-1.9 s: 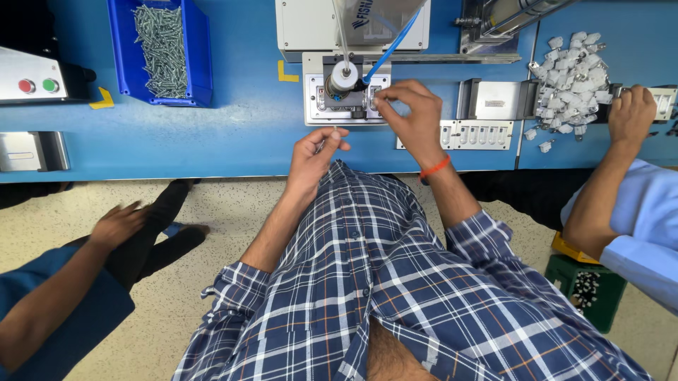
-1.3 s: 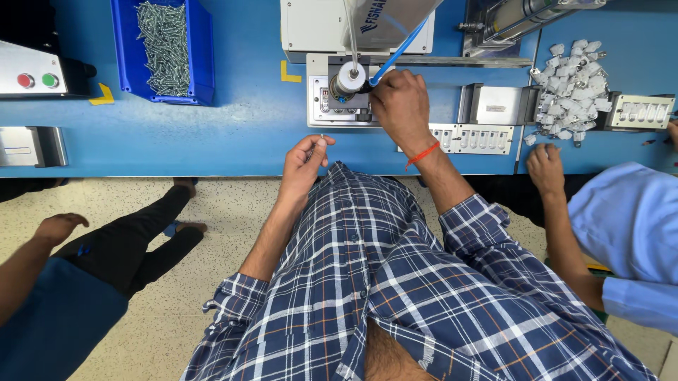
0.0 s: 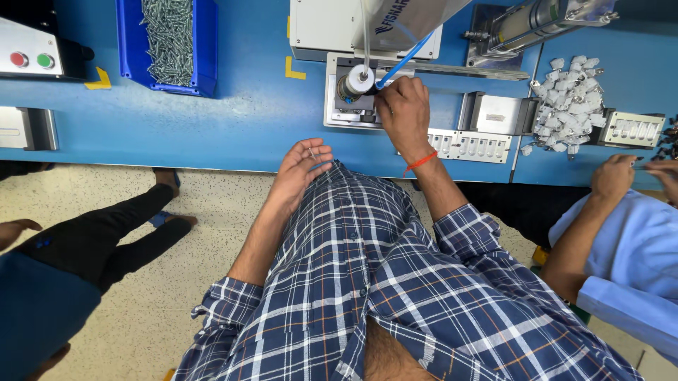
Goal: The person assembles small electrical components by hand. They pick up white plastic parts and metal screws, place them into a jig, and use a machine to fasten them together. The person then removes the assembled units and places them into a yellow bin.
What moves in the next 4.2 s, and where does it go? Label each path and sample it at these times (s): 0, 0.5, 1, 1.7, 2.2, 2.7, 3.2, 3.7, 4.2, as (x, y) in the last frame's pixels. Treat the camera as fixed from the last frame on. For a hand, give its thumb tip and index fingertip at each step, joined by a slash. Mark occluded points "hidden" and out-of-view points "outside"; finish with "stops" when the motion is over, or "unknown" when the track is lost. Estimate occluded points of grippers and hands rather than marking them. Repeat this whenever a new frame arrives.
five-slot metal jig plate: (366, 103) (366, 103) (366, 103) (366, 103) (366, 103) (366, 103) (343, 102) (345, 95) (302, 88)
left hand: (315, 155)/(321, 143) (335, 151)/(333, 122) (305, 143)/(309, 128) (299, 147)/(262, 109) (296, 128)/(264, 93) (274, 153)/(244, 128) (263, 158)/(233, 138) (251, 192)/(222, 182) (244, 201)/(218, 192)
right hand: (377, 101)/(378, 95) (355, 151)/(355, 133) (340, 119)/(341, 112) (318, 121)/(314, 103) (321, 110)/(323, 105) (310, 110)/(312, 106) (314, 130)/(316, 85) (333, 130)/(321, 83) (288, 128)/(276, 77)

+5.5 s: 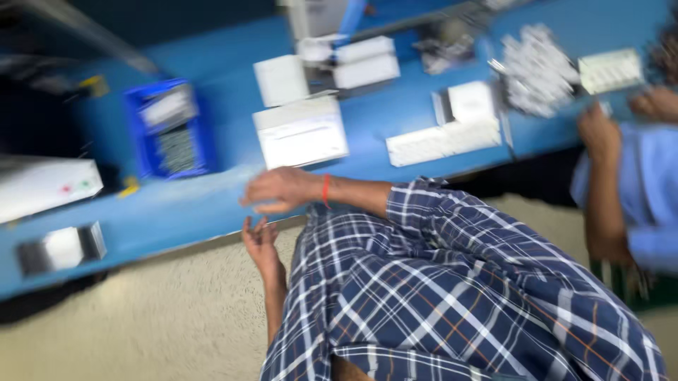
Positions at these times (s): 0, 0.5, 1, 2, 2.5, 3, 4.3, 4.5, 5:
five-slot metal jig plate: (168, 108) (168, 108) (168, 108) (279, 145) (249, 190) (231, 202) (241, 194) stops
steel jig holder with raised ends: (61, 250) (61, 250) (61, 250) (233, 230) (244, 194) stops
left hand: (268, 224)/(251, 217) (325, 213)/(314, 197) (199, 179)/(170, 173) (293, 223)/(287, 211) (259, 250)/(258, 246) (239, 280)/(239, 275) (114, 79)/(97, 67) (136, 89)/(131, 72) (91, 61)/(93, 60)
right hand: (260, 209)/(247, 200) (384, 235)/(383, 222) (388, 257)/(396, 240) (303, 154)/(316, 126) (300, 190)/(312, 146) (260, 214)/(264, 184) (293, 221)/(300, 187) (296, 226)/(306, 197) (306, 234)/(316, 209)

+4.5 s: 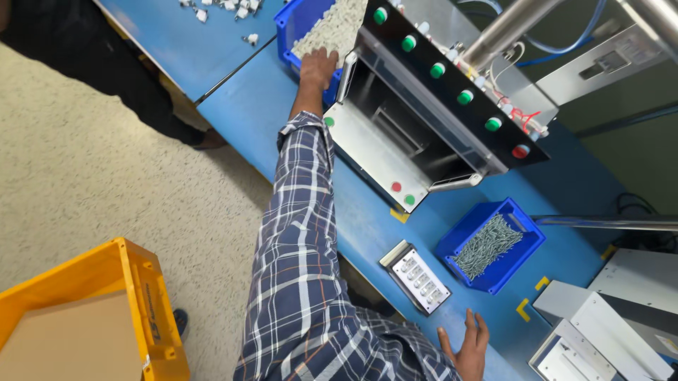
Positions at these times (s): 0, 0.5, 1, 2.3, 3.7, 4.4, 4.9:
handful of small white plastic parts: hidden hidden hidden (365, 307) (388, 287) (380, 293) (384, 293)
left hand: (328, 77)/(336, 57) (312, 28)/(314, 27) (384, 213)/(387, 233) (368, 289)/(372, 291) (401, 289)/(401, 281) (386, 286)/(392, 278) (389, 286)/(396, 277)
right hand: (441, 330)/(471, 312) (437, 336)/(457, 316) (446, 306)/(443, 293) (423, 278)/(423, 273) (417, 303)/(416, 291) (421, 278)/(423, 274) (420, 276)/(424, 271)

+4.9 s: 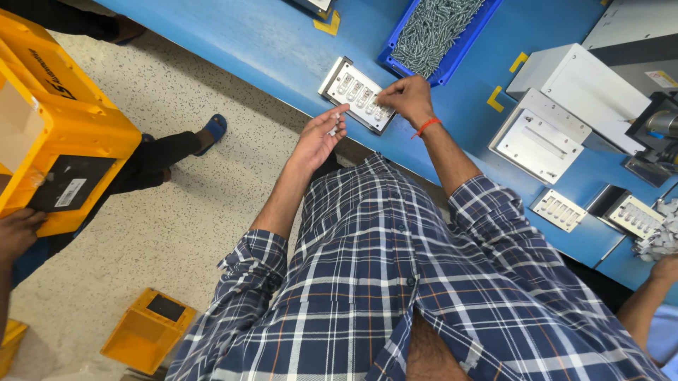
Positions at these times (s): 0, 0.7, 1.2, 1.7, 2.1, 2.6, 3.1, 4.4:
handful of small white plastic parts: (335, 126) (338, 124) (326, 127) (324, 122) (330, 124) (334, 122) hidden (325, 113)
left hand: (336, 115)/(347, 106) (342, 111)/(347, 106) (332, 115)/(339, 107) (326, 117)/(334, 105) (334, 115)/(340, 104) (338, 110)/(344, 101) (323, 119)/(328, 110) (334, 113)/(342, 95)
right hand: (377, 101)/(381, 96) (362, 110)/(361, 103) (374, 97)/(375, 93) (372, 96)/(375, 93) (364, 98)/(367, 87) (351, 109)/(351, 101) (365, 93)/(367, 90) (336, 117)/(334, 108)

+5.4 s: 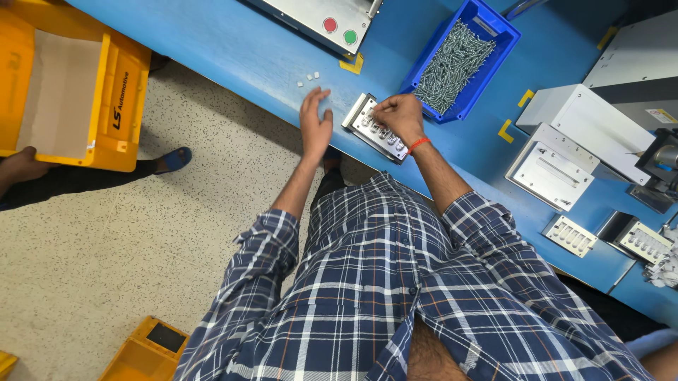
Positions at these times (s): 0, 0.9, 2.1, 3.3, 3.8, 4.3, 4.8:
five-slot metal jig plate: (382, 128) (382, 128) (382, 128) (370, 99) (515, 246) (577, 288) (569, 284)
five-slot metal jig plate: (648, 244) (648, 244) (648, 244) (648, 244) (648, 244) (648, 244) (630, 272)
white assembled switch unit: hidden hidden (375, 120) (310, 7) stops
bunch of white assembled switch units: hidden (377, 129) (424, 148) (332, 35) stops
left hand: (328, 113)/(328, 93) (362, 129)/(371, 115) (387, 131)/(389, 122) (353, 110)/(352, 101) (418, 165)/(413, 155) (467, 196)/(469, 180) (447, 197)/(448, 180)
right hand: (375, 114)/(376, 111) (374, 140)/(380, 125) (415, 149)/(425, 141) (357, 128)/(375, 82) (486, 236)/(523, 220) (565, 290)/(579, 274) (588, 268)/(616, 243)

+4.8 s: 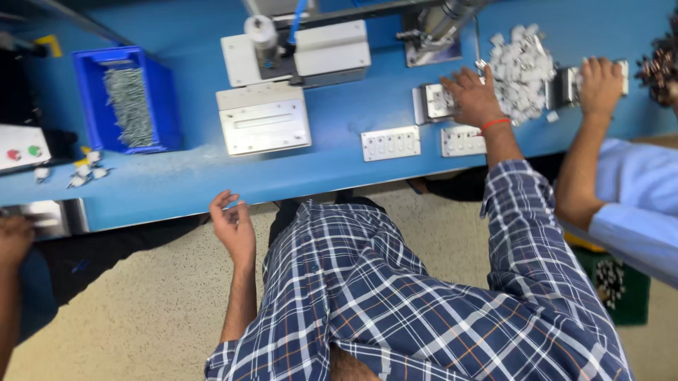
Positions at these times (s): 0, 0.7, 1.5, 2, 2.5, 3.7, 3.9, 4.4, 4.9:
five-slot metal jig plate: (453, 98) (237, 131) (255, 132) (259, 141) (244, 123) stops
handful of small metal screws: hidden hidden hidden hidden hidden (127, 85) (137, 107) (137, 105) hidden
left hand: (243, 205)/(230, 193) (229, 145)/(242, 139) (231, 147)/(233, 137) (239, 149)/(241, 141) (244, 219)/(244, 213) (136, 85)/(121, 78) (121, 100)/(128, 96) (136, 102)/(131, 93) (151, 95)/(141, 97)
right hand: (455, 117)/(444, 79) (264, 151)/(239, 107) (262, 159)/(239, 115) (282, 168)/(270, 119) outside (347, 173)/(348, 162) (341, 167)/(339, 156) (338, 167)/(337, 159) (334, 169)/(334, 160)

